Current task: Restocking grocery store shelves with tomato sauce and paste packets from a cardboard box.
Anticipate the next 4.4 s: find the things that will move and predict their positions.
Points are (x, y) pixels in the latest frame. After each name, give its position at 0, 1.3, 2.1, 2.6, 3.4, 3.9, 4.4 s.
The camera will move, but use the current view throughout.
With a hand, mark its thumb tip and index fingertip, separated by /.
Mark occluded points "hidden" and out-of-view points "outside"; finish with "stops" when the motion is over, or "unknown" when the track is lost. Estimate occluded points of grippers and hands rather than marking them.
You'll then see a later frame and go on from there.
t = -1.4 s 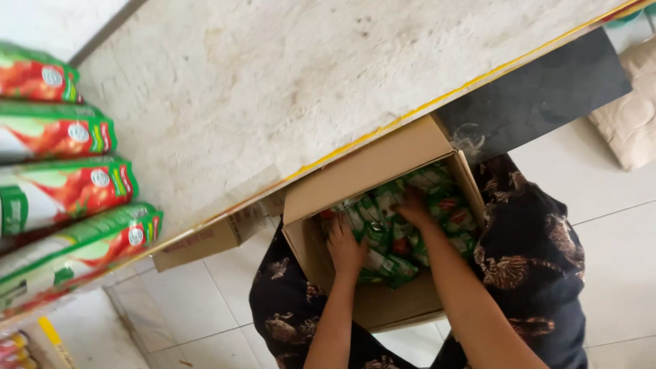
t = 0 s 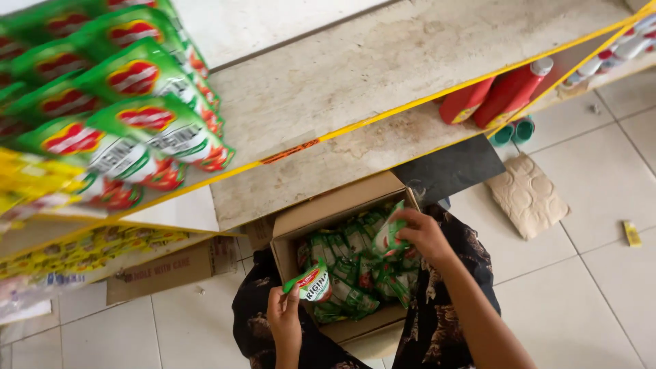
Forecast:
Del Monte Original Style sauce pouch: (310, 284) outside outside outside stops
green Del Monte tomato paste pouch: (391, 232) hidden hidden hidden (346, 190) (352, 137) hidden
left hand: (294, 288)/(295, 294) outside outside/(224, 1) (317, 94)/(283, 71) (325, 214)/(316, 186) (332, 193)/(315, 162) (346, 292)/(332, 302)

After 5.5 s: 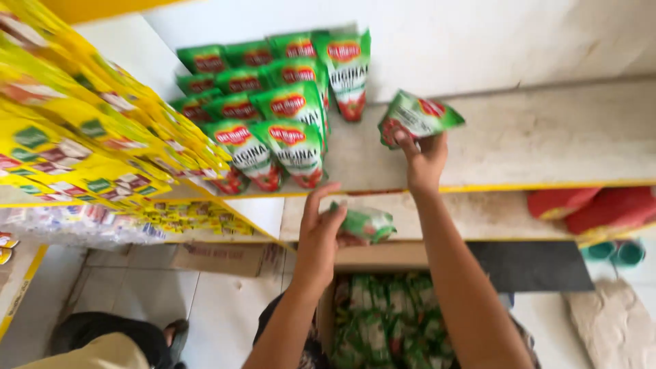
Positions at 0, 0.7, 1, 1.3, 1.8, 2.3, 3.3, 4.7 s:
green Del Monte tomato paste pouch: (418, 118) (422, 123) (418, 125) (413, 125) (414, 125) (403, 128) (371, 139) (355, 135)
green Del Monte tomato paste pouch: (363, 223) (344, 133) (333, 117) (325, 114) (319, 116) (322, 123) (348, 106) (348, 106)
left hand: (342, 210)/(338, 189) (363, 151)/(338, 148) (348, 143)/(337, 138) (342, 140)/(327, 137) (339, 137)/(315, 138) (352, 155)/(317, 143) (326, 210)/(295, 193) (385, 197)/(357, 169)
right hand: (391, 136)/(412, 115) (402, 131)/(432, 120) (396, 134)/(425, 122) (393, 135)/(422, 122) (393, 136)/(423, 122) (385, 141)/(409, 125) (359, 158)/(369, 140) (369, 120)/(376, 106)

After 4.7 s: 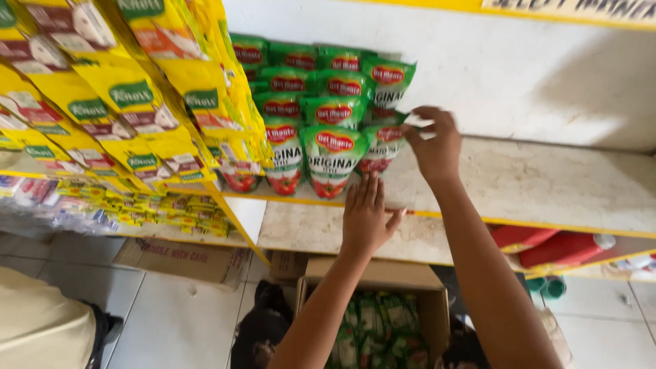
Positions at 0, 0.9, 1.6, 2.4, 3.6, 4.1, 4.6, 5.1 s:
green Del Monte tomato paste pouch: (380, 147) (395, 145) stops
green Del Monte tomato paste pouch: hidden hidden hidden outside (340, 347) (321, 316) outside (391, 290)
green Del Monte tomato paste pouch: hidden hidden hidden hidden (416, 353) (387, 341) outside (431, 344)
left hand: (401, 208)/(378, 178) outside/(398, 357) outside outside (347, 339)/(358, 343) (343, 336)/(339, 318) outside (411, 348)/(414, 313)
right hand: (404, 134)/(413, 123) outside/(366, 361) outside outside outside/(403, 357) (407, 356)/(406, 340) outside/(410, 350) (429, 357)/(431, 330)

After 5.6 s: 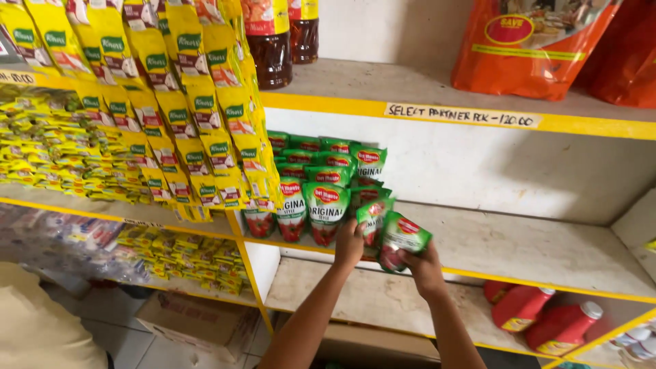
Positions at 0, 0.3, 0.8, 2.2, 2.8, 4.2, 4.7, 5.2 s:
green Del Monte tomato paste pouch: (372, 219) (369, 223) (355, 223) (367, 223) stops
green Del Monte tomato paste pouch: (404, 242) (389, 271) (368, 287) (402, 178) stops
left hand: (365, 223)/(363, 221) (356, 225)/(355, 222) (352, 269)/(352, 244) (370, 287)/(360, 260) outside outside outside outside
right hand: (400, 252)/(406, 235) (403, 267)/(389, 239) (380, 283)/(364, 248) (429, 241)/(443, 236) outside outside (430, 360)/(427, 360) outside

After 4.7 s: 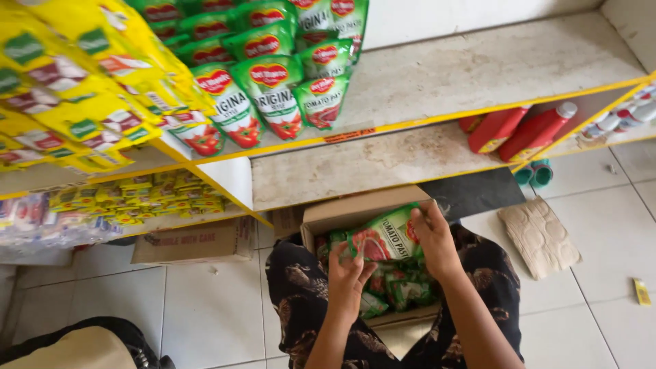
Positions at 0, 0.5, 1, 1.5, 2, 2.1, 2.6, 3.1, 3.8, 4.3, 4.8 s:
green Del Monte tomato paste pouch: (387, 237) (411, 251) (430, 261) (437, 266) (426, 265) (423, 265) (428, 265) (460, 276) (439, 280) (431, 162) (334, 46)
left hand: (363, 260)/(355, 245) (398, 266)/(378, 261) (402, 271)/(384, 284) (405, 268)/(388, 283) (388, 257)/(383, 264) (387, 257)/(381, 265) (388, 264)/(384, 271) (415, 298)/(426, 274) (411, 292)/(406, 284) (387, 203)/(384, 190) (379, 124)/(376, 107)
right hand: (411, 216)/(409, 216) (446, 230)/(442, 233) (472, 237)/(470, 236) (479, 239)/(477, 237) (456, 252)/(458, 247) (457, 249)/(459, 245) (468, 246)/(469, 242) (472, 243)/(470, 243) (472, 242)/(457, 244) (431, 185)/(434, 158) (344, 75)/(349, 53)

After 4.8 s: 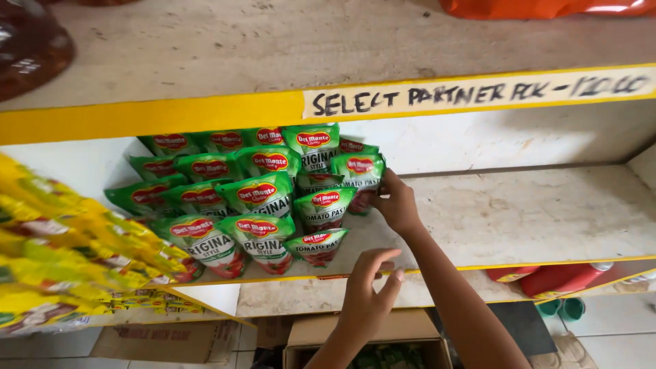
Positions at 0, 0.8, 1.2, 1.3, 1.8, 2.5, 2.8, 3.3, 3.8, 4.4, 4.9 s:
green Del Monte tomato paste pouch: hidden hidden hidden hidden hidden outside outside (367, 337) (374, 214) (368, 193) (367, 191)
green Del Monte tomato paste pouch: hidden hidden hidden hidden outside outside outside outside (434, 216) (405, 202) (383, 212)
left hand: (400, 275)/(398, 252) (362, 317)/(365, 302) outside outside outside outside outside (374, 355)/(368, 329) (373, 226)/(358, 215) (378, 257)/(371, 229) (378, 260)/(354, 233)
right hand: (366, 198)/(373, 177) (399, 275)/(403, 260) outside outside outside outside outside outside (425, 232)/(426, 210) (398, 218)/(406, 200) (385, 227)/(392, 213)

